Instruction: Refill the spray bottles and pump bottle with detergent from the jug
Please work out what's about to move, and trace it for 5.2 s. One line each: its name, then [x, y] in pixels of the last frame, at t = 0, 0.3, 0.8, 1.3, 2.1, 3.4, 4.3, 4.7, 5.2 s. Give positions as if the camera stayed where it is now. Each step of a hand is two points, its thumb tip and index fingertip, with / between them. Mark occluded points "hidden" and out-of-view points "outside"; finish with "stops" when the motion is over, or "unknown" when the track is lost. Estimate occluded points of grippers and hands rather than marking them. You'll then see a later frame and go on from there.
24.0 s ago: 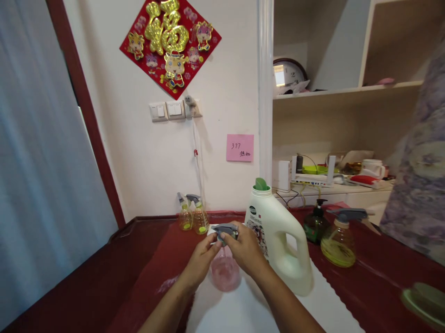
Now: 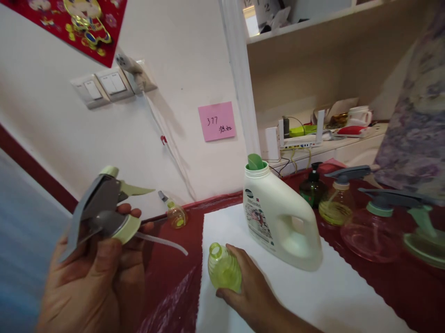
grey and light green spray head with tube: [103, 208] [151, 200] [210, 232] [209, 234] [208, 242] [202, 244] [204, 244] [204, 235] [204, 237]
left hand: [128, 227]/[103, 206] [164, 213]/[141, 194] [210, 246]/[200, 233] [210, 251]/[199, 237] [219, 255]/[208, 240] [220, 256]/[212, 245] [219, 252]/[218, 249] [226, 254]/[220, 240] [228, 257]/[220, 243]
right hand: [224, 294]/[225, 247] [224, 294]/[224, 247] [221, 295]/[224, 245] [224, 294]/[228, 244] [210, 238]/[209, 241] [206, 247]/[209, 243] [207, 247]/[209, 244] [209, 237]/[212, 237] [210, 238]/[212, 239]

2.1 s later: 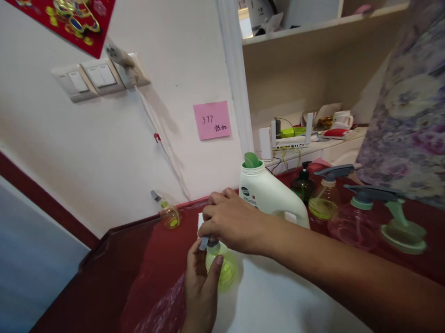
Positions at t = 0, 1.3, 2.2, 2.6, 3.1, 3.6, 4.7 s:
grey and light green spray head with tube: [208, 240] [199, 244] [201, 243] [201, 234] stops
left hand: [217, 253]/[205, 239] [218, 254]/[210, 243] [218, 250]/[216, 247] [224, 252]/[217, 238] [226, 255]/[217, 241] [226, 247]/[212, 241] [224, 249]/[213, 240]
right hand: [208, 237]/[207, 240] [204, 245]/[206, 241] [205, 246]/[207, 242] [207, 236]/[209, 235] [208, 236]/[210, 238] [206, 241]/[209, 240] [207, 242]/[209, 240]

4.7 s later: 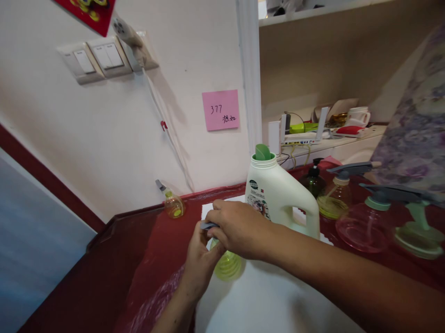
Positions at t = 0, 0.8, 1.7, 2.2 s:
left hand: [229, 240]/[218, 230] [229, 238]/[221, 228] [217, 237]/[222, 239] [215, 236]/[220, 239]

